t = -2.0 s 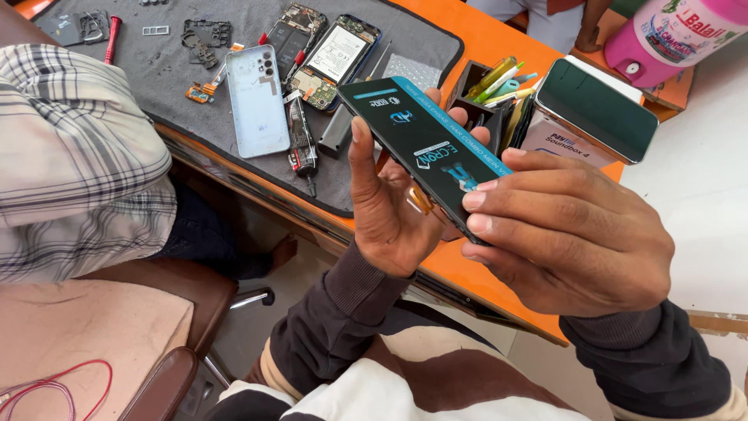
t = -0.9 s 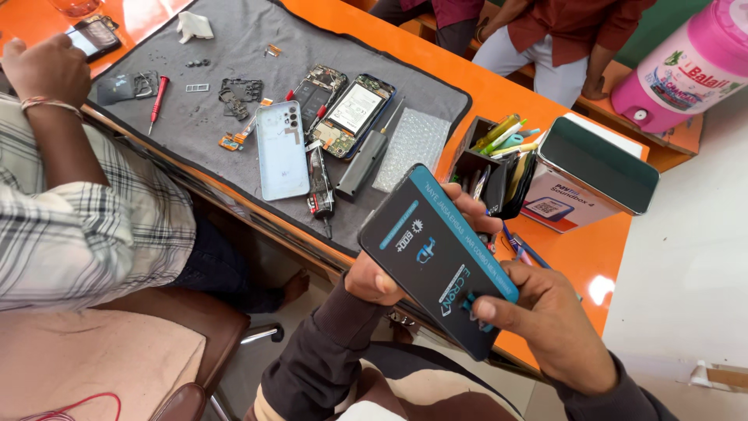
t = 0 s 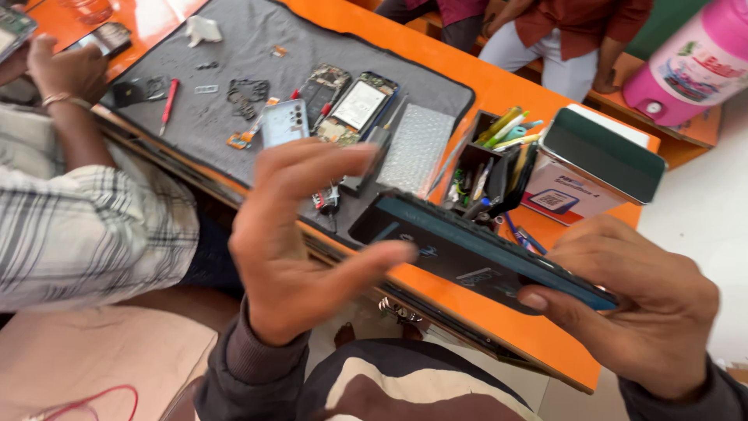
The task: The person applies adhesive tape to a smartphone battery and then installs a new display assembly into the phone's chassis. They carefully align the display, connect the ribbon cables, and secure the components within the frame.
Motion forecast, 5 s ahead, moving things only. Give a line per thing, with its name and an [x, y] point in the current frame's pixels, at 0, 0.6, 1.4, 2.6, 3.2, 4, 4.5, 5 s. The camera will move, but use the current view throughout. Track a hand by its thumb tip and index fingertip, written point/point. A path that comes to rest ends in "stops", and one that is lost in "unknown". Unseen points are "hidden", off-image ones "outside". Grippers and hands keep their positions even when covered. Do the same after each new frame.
open phone chassis with new display: [479, 255] [486, 267] [476, 292] [447, 276] [395, 209] [414, 217] [408, 209] [424, 206]
left hand: [398, 247]/[351, 163] [445, 254]/[402, 208] [408, 328]/[390, 291] [433, 303]/[453, 287] [398, 220]/[402, 197] [417, 221]/[427, 212] [411, 211]/[417, 204] [422, 198]/[432, 200]
right hand: [528, 298]/[543, 273] [537, 304]/[549, 278] [523, 294]/[533, 254] [500, 244]/[484, 236] [474, 275]/[487, 249] [446, 298]/[437, 270] [442, 276]/[435, 260] [455, 265]/[448, 236]

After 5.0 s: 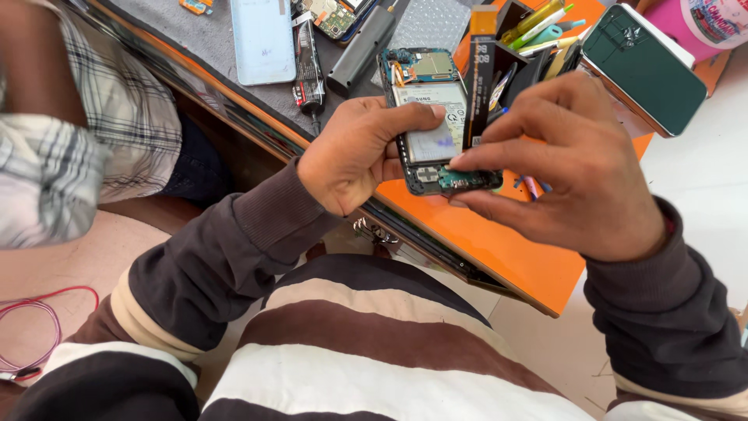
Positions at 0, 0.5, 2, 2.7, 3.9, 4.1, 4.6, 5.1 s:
open phone chassis with new display: [436, 122] [423, 110] [410, 108] [410, 116] [399, 145] [417, 147] [488, 192] [501, 208]
left hand: [433, 112]/[443, 117] [425, 99]/[434, 102] [423, 130]/[418, 120] [414, 141]/[412, 120] [410, 179]/[430, 146] [420, 180]/[436, 154] [410, 213]/[415, 154] [473, 235]/[501, 195]
right hand: [465, 198]/[466, 162] [459, 186]/[468, 149] [475, 174]/[482, 147] [481, 180]/[490, 160] [503, 198]/[527, 166] [513, 187]/[529, 156] [539, 197]/[544, 161] [530, 207]/[586, 152]

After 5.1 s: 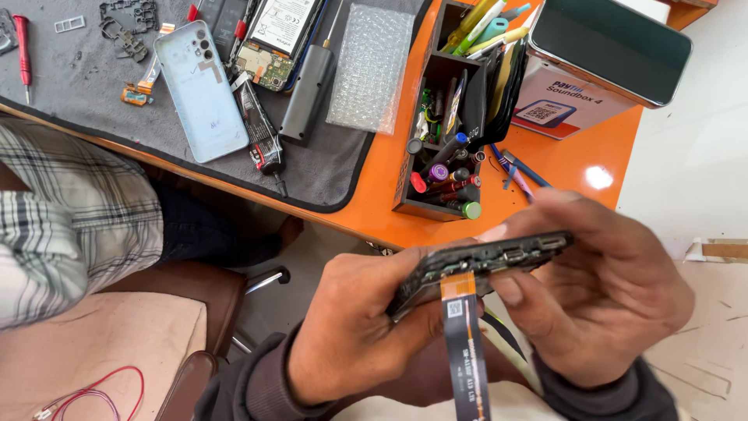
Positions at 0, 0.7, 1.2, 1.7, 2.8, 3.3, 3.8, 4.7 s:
open phone chassis with new display: [473, 271] [508, 315] [508, 316] [514, 323] [506, 337] [497, 329] [489, 290] [425, 222]
left hand: [452, 303]/[472, 253] [480, 343]/[499, 265] [478, 339]/[494, 265] [489, 329]/[500, 262] [501, 344]/[493, 267] [491, 335]/[481, 263] [451, 306]/[475, 254] [419, 207]/[433, 191]
right hand: [504, 268]/[555, 191] [525, 322]/[626, 243] [533, 329]/[597, 255] [528, 344]/[595, 274] [511, 357]/[582, 289] [510, 343]/[565, 289] [503, 294]/[547, 253] [561, 207]/[549, 183]

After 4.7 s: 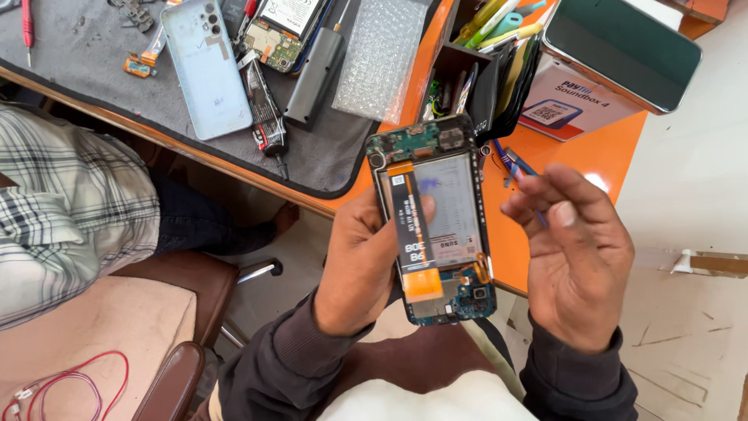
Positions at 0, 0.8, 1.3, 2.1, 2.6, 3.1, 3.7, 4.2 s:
open phone chassis with new display: [430, 220] [478, 218] [455, 235] [433, 206] [435, 216] [453, 221] [466, 233] [467, 234]
left hand: [425, 205]/[438, 190] [423, 251]/[425, 204] [435, 273]/[459, 240] [454, 256]/[461, 218] [465, 258]/[466, 232] [474, 271]/[475, 240] [481, 278]/[481, 246] [482, 282]/[481, 250]
right hand: [562, 212]/[552, 188] [529, 237]/[563, 201] [461, 184]/[469, 106] [472, 264]/[491, 169] [490, 250]/[510, 184] [491, 228]/[513, 188] [502, 238]/[511, 201] [503, 241]/[516, 208]

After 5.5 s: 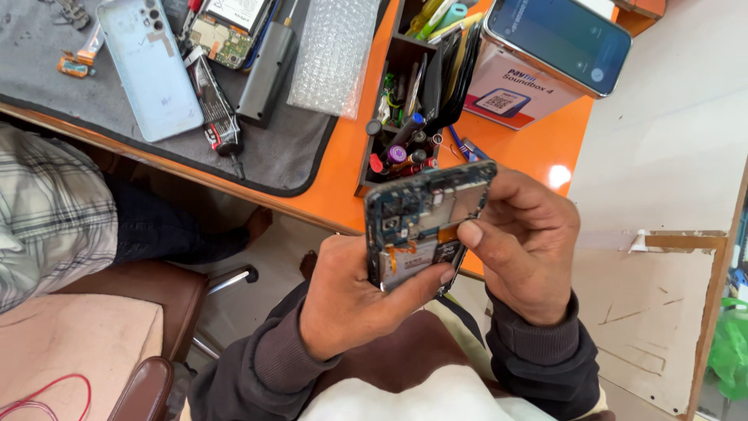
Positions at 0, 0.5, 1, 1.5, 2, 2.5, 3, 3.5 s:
open phone chassis with new display: [425, 232] [421, 243] [358, 241] [311, 228] [284, 245] [270, 237] [250, 217] [246, 183]
left hand: [444, 275]/[444, 246] [442, 280]/[438, 263] [384, 258]/[378, 240] [344, 241]/[331, 221] [325, 254]/[302, 232] [309, 241]/[280, 221] [288, 221]/[258, 201] [284, 191]/[262, 171]
right hand: [469, 228]/[468, 188] [445, 230]/[443, 192] [653, 204]/[654, 182] [589, 179]/[598, 172] [570, 173]/[532, 164] [570, 175]/[535, 169] [574, 178]/[535, 173] [586, 172]/[573, 163]

